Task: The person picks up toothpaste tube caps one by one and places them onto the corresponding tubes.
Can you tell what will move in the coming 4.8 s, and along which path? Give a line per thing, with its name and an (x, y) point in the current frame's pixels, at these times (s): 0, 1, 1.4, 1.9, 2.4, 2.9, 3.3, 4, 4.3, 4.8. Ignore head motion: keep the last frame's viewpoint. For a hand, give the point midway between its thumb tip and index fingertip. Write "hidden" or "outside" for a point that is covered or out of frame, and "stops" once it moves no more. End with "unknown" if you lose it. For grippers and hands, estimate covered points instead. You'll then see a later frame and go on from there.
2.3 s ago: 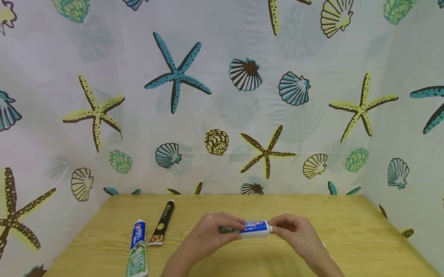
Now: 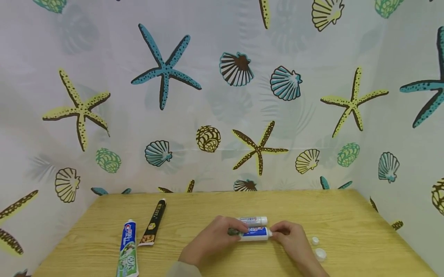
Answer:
black toothpaste tube: (153, 224) (153, 224) (153, 224) (153, 221) (157, 223) (161, 224) (165, 222) (176, 212) (189, 209) (209, 207)
wide white cap: (321, 254) (321, 254) (321, 254) (321, 254) (319, 258) hidden hidden (305, 232) (296, 230) (286, 221)
left hand: (231, 226) (205, 206) (170, 201) (158, 209) (159, 212) (161, 213) (162, 213) (174, 199) (185, 197) (200, 199)
right hand: (255, 223) (272, 211) (288, 214) (291, 225) (289, 231) (296, 234) (293, 227) (278, 218) (270, 216) (263, 208)

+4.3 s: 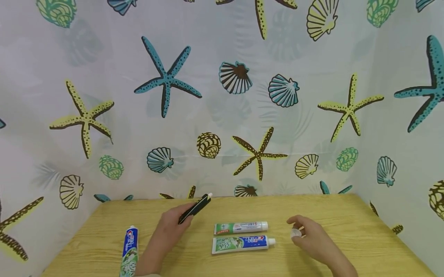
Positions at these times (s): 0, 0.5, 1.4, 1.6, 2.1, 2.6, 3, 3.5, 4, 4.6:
black toothpaste tube: (190, 213) (210, 211) (233, 222) (235, 224) (238, 227) stops
wide white cap: (296, 233) (286, 225) (277, 221) (273, 220) (268, 222) (269, 224) stops
left hand: (187, 202) (201, 203) (222, 216) (223, 218) (225, 221) (226, 220) (225, 221) (226, 222) stops
right hand: (271, 221) (264, 212) (258, 209) (255, 209) (251, 210) (253, 208) (253, 209) (253, 210) stops

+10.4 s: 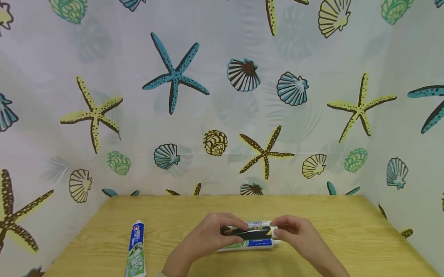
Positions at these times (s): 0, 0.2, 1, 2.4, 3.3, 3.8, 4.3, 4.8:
black toothpaste tube: (246, 232) (247, 233) (249, 244) (245, 264) stops
wide white cap: (275, 232) (275, 234) (277, 245) (278, 263) stops
blue and green toothpaste tube: (137, 249) (137, 249) (137, 249) (137, 249) (137, 249) (139, 251) (148, 241) (156, 231)
small white cap: hidden hidden hidden (321, 246) (321, 246) (321, 246) (316, 249) (308, 245)
left hand: (233, 226) (233, 226) (236, 237) (241, 252) (154, 214) (143, 223) unknown
right hand: (255, 217) (255, 217) (257, 229) (258, 235) (286, 227) (294, 234) (294, 238) (288, 233)

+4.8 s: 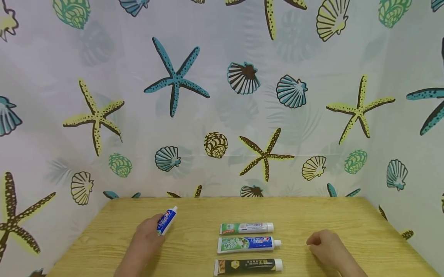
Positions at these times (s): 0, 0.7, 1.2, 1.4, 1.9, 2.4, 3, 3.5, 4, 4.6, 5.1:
blue and green toothpaste tube: (157, 232) (188, 219) (201, 216) (206, 217) (222, 225) (238, 234) stops
small white cap: (309, 246) (302, 235) (300, 232) (298, 229) (289, 228) (274, 231) (271, 232) stops
left hand: (158, 216) (186, 208) (197, 209) (199, 211) (214, 217) (227, 228) stops
right hand: (288, 234) (280, 222) (279, 219) (278, 218) (268, 216) (255, 219) stops

